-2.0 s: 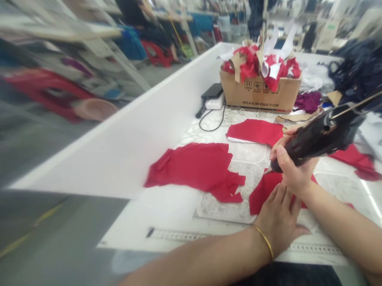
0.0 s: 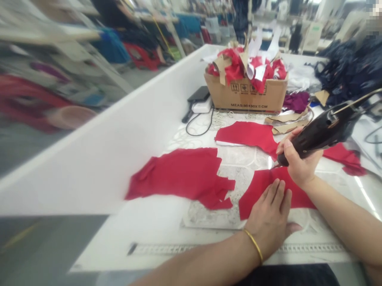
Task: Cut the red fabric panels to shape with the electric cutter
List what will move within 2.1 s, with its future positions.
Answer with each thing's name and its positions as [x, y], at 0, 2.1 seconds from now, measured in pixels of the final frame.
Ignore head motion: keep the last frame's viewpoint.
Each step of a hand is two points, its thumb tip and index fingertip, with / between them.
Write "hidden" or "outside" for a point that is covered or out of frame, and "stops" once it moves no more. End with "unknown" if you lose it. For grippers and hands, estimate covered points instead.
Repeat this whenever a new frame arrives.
black electric cutter: [319, 133] [310, 192]
red fabric panel: [270, 184] [264, 195]
left hand: [304, 229]/[290, 191] [275, 185]/[270, 188]
right hand: [282, 139]/[290, 135] [270, 195]/[276, 185]

